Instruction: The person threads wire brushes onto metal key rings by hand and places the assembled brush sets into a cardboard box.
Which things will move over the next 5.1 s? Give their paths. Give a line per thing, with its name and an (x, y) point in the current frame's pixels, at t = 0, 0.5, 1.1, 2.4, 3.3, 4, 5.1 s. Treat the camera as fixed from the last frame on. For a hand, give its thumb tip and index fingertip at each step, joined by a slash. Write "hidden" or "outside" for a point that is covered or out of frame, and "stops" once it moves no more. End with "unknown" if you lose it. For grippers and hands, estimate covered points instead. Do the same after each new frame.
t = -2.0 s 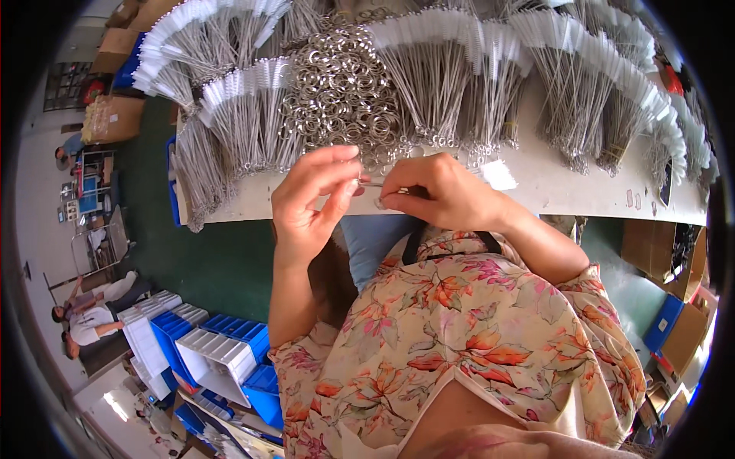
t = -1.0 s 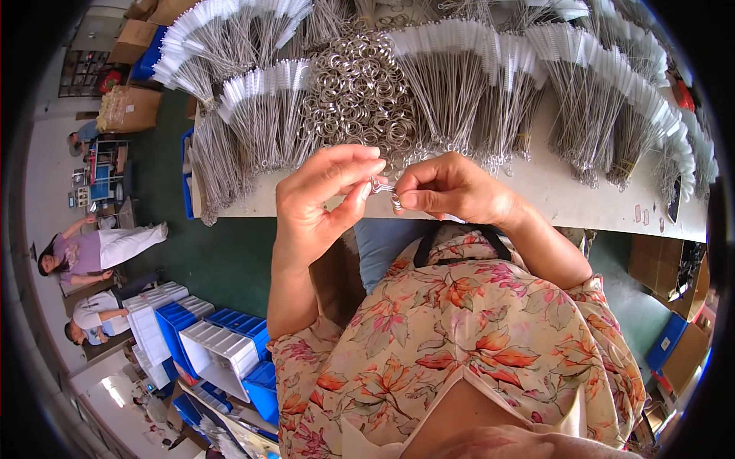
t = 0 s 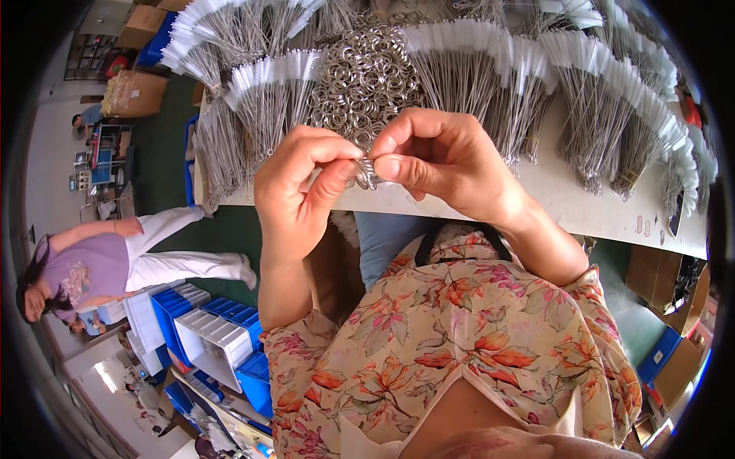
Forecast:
bunch of wire brushes: (372, 178) (367, 203) (285, 238) hidden hidden hidden hidden
metal key ring: (359, 168) (327, 173) (261, 215) hidden hidden hidden hidden
left hand: (347, 157)/(348, 146) (312, 171)/(327, 168) (243, 210)/(257, 201) (202, 105)/(201, 98) (222, 30)/(223, 33) (328, 11)/(312, 18) outside
right hand: (383, 169)/(380, 165) (362, 185)/(357, 180) (357, 193)/(350, 184) (420, 103)/(409, 94) outside (593, 21)/(594, 21) (639, 60)/(638, 54)

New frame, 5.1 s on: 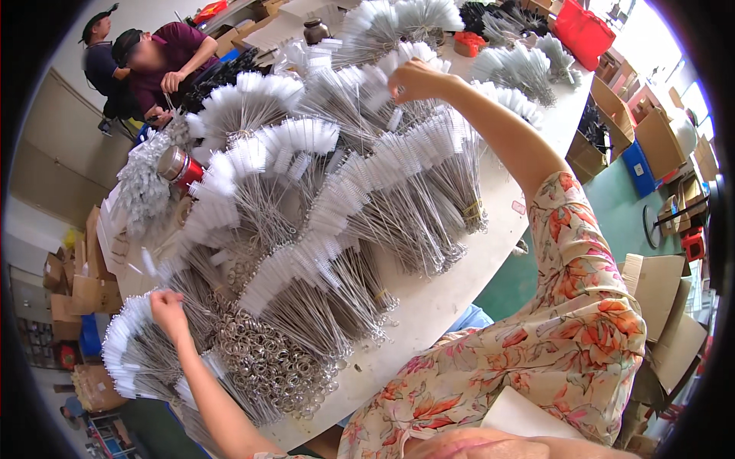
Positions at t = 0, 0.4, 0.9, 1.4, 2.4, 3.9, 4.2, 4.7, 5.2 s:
bunch of wire brushes: (154, 279) (130, 311) (173, 353) (262, 438) (348, 398) (362, 393) (366, 366) (323, 417) (330, 415)
metal key ring: hidden hidden hidden hidden hidden (325, 422) (325, 424) (310, 421) (315, 416)
left hand: (170, 293)/(172, 296) (148, 321)/(150, 311) (188, 362)/(194, 342) (256, 415)/(251, 414) (343, 421)/(325, 415) (318, 421)/(312, 414) (330, 428)/(319, 418) (314, 426)/(295, 420) (310, 423)/(300, 407)
right hand: (393, 92)/(389, 87) (388, 81)/(386, 79) (233, 276)/(224, 289) (270, 372)/(266, 362) (338, 416)/(345, 411) (351, 429)/(340, 429) (356, 417)/(342, 422) (314, 423)/(313, 422) (330, 421)/(328, 419)

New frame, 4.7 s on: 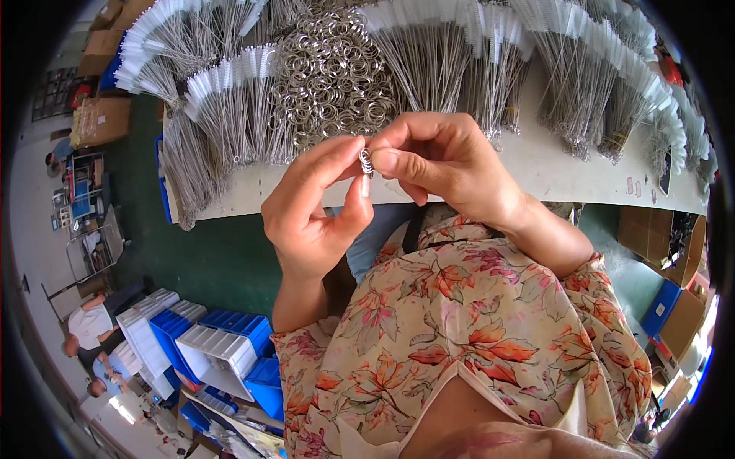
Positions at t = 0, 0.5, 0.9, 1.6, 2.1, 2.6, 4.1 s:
bunch of wire brushes: (385, 168) (382, 179) (470, 167) (460, 172) stops
metal key ring: (365, 160) (363, 166) (393, 182) stops
bunch of wire brushes: hidden hidden hidden (195, 100) (168, 158) (166, 155) (296, 89)
left hand: (360, 173)/(351, 140) (349, 170)/(356, 140) (278, 112)/(279, 104) (187, 98)/(191, 93) (188, 153)/(182, 162) (177, 164)/(177, 171) (297, 113)/(320, 114)
right hand: (381, 160)/(370, 163) (388, 181)/(381, 180) (418, 183)/(403, 178) (448, 22)/(465, 25) (486, 86)/(493, 85) (602, 32)/(595, 32) (658, 108)/(660, 113)

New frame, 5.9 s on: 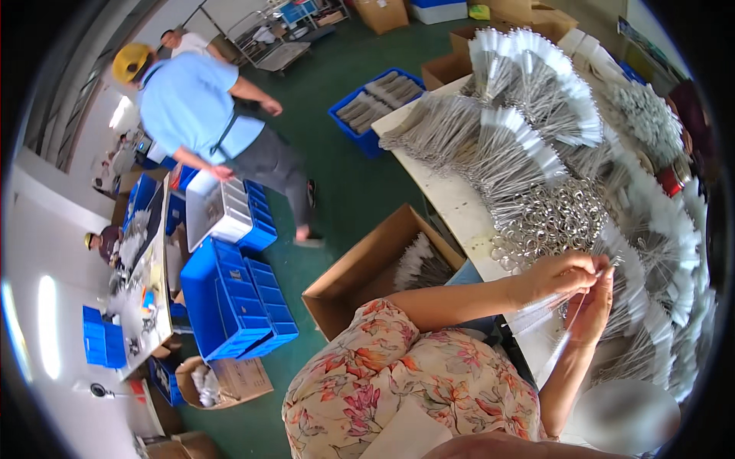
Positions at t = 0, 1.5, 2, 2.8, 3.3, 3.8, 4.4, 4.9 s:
bunch of wire brushes: hidden (548, 330) (548, 323) (548, 322) (557, 322) (541, 306) (524, 296) (454, 259)
metal key ring: hidden (515, 298) (543, 302) (550, 301) (562, 296) (552, 281) (530, 274) (478, 233)
bunch of wire brushes: (557, 301) (568, 388) (554, 348) (543, 331) (554, 326) (534, 313) (520, 299) (452, 262)
left hand: (584, 287)/(589, 278) (511, 298)/(509, 291) (537, 291)/(547, 294) (539, 298)/(559, 292) (548, 290)/(572, 280) (548, 270)/(554, 270) (528, 262)/(527, 265) (475, 218)/(478, 225)
right hand: (610, 274)/(597, 258) (549, 357)/(550, 356) (539, 325)/(537, 319) (547, 320)/(536, 320) (564, 305)/(559, 301) (551, 301)/(546, 297) (531, 290)/(527, 287) (481, 277)/(483, 276)

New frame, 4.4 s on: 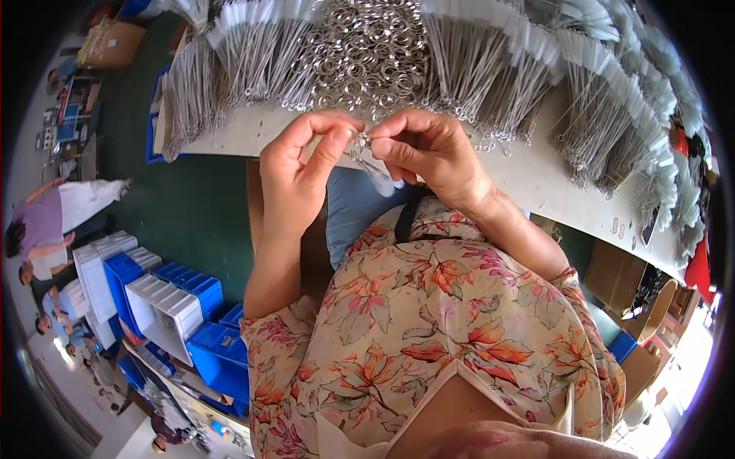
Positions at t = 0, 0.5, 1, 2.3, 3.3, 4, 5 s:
bunch of wire brushes: (373, 170) (266, 216) (318, 216) hidden hidden hidden hidden
metal key ring: (355, 140) (259, 167) hidden hidden hidden hidden hidden
bunch of wire brushes: (376, 172) (269, 217) (318, 216) hidden hidden hidden hidden
bunch of wire brushes: hidden hidden hidden hidden outside outside (454, 164)
left hand: (343, 129)/(349, 130) (240, 159)/(254, 156) (328, 189)/(327, 190) outside outside outside/(378, 3) (463, 111)/(465, 94)
right hand: (377, 152)/(373, 151) (325, 183)/(329, 178) (363, 175)/(369, 175) outside (610, 46)/(614, 57) (639, 87)/(647, 92) (489, 63)/(459, 68)

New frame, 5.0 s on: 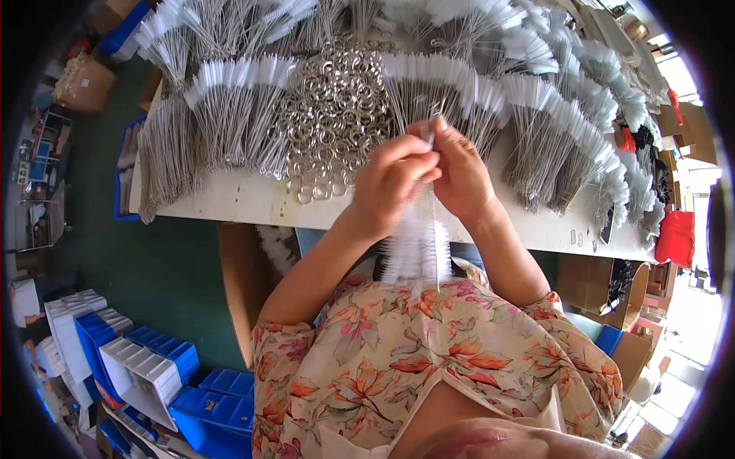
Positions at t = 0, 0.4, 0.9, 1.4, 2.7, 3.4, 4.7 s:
bunch of wire brushes: (419, 212) (542, 197) (484, 224) (448, 193) (424, 202) (428, 212) (428, 212)
metal key ring: hidden hidden hidden (337, 141) (353, 193) (367, 221) (367, 221)
thin wire brushes: hidden hidden hidden hidden hidden (247, 69) (143, 118)
left hand: (426, 166)/(428, 152) (410, 224)/(417, 211) (384, 189)/(388, 176) (344, 134)/(342, 132) (352, 173)/(362, 151) (242, 85)/(236, 90) (146, 133)/(143, 135)
right hand: (446, 120)/(420, 128) (488, 209)/(486, 206) (441, 219)/(442, 223) (412, 173)/(407, 172) (383, 201)/(381, 197) (413, 100)/(425, 99) (549, 116)/(548, 113)

